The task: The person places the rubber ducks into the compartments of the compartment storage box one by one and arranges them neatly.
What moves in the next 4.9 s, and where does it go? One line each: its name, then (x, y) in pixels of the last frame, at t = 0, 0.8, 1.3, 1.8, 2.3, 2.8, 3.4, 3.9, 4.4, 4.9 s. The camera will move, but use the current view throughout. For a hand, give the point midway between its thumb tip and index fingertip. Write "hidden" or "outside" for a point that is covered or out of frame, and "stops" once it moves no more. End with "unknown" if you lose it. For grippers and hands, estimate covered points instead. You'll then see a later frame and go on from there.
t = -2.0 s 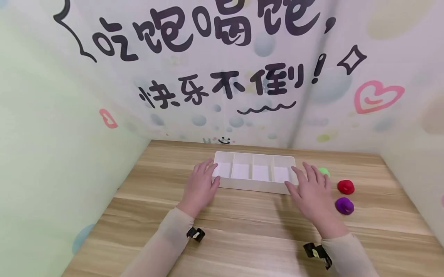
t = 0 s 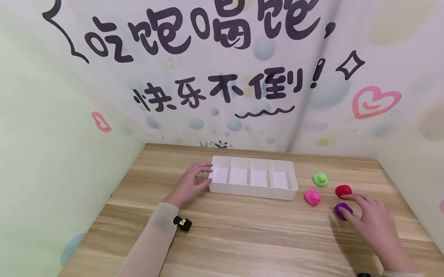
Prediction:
purple rubber duck: (343, 211) (342, 210) (343, 210) (341, 207) (332, 199) (320, 190) (296, 178) (279, 173) (261, 174) (246, 171)
right hand: (340, 203) (339, 210) (343, 211) (342, 208) (333, 201) (320, 191) (297, 179) (279, 174) (260, 173) (244, 171)

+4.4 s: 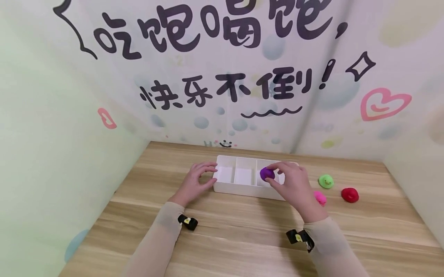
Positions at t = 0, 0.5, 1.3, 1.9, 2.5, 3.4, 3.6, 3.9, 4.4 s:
purple rubber duck: (267, 175) (252, 171) (234, 168) (226, 169) (225, 173) stops
right hand: (266, 174) (250, 171) (233, 169) (224, 171) (224, 173) (223, 174) (222, 173) (223, 169) (240, 168)

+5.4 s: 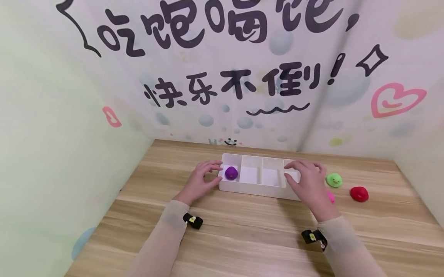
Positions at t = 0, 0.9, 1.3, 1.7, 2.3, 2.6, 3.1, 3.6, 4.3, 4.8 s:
pink rubber duck: (331, 198) (331, 198) (331, 198) (331, 198) (326, 198) (326, 198) (326, 197) (330, 195) (324, 183) (309, 176)
right hand: (285, 171) (316, 180) (323, 187) (326, 194) (327, 199) (327, 199) (325, 198) (327, 195) (321, 183) (307, 176)

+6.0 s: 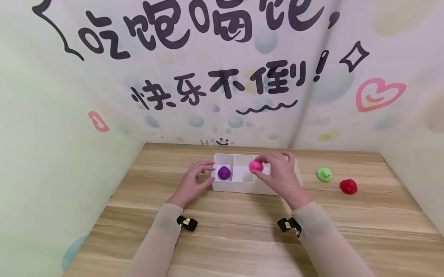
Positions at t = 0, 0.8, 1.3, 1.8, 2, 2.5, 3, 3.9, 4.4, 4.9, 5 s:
pink rubber duck: (256, 166) (246, 166) (244, 167) (244, 169) (244, 171) stops
right hand: (253, 166) (242, 167) (242, 168) (242, 170) (242, 171) (241, 174) (238, 172) (261, 167) (284, 167) (313, 172) (317, 174)

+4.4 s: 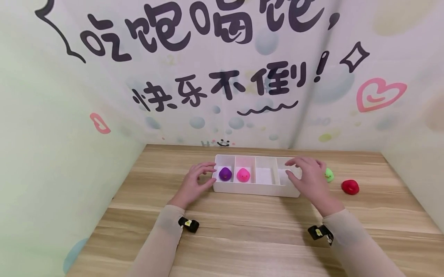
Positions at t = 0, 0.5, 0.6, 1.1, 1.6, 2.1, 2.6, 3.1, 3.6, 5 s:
red rubber duck: (350, 187) (350, 187) (350, 187) (350, 187) (350, 187) (349, 186) (341, 177) (318, 168) (293, 164) (266, 171)
right hand: (286, 168) (314, 172) (318, 174) (333, 181) (347, 184) (347, 187) (339, 178) (317, 170) (292, 165) (264, 171)

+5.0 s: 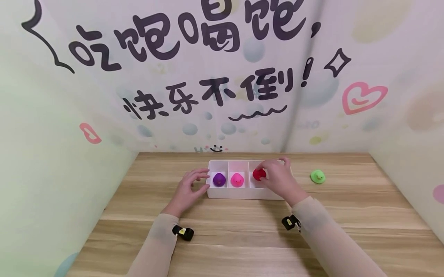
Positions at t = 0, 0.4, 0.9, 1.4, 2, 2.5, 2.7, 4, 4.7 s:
green rubber duck: (318, 176) (318, 176) (318, 176) (318, 176) (318, 176) (318, 176) (317, 176) (313, 172) (309, 169)
right hand: (258, 175) (257, 177) (255, 176) (279, 168) (304, 171) (315, 175) (315, 175) (311, 171) (307, 168)

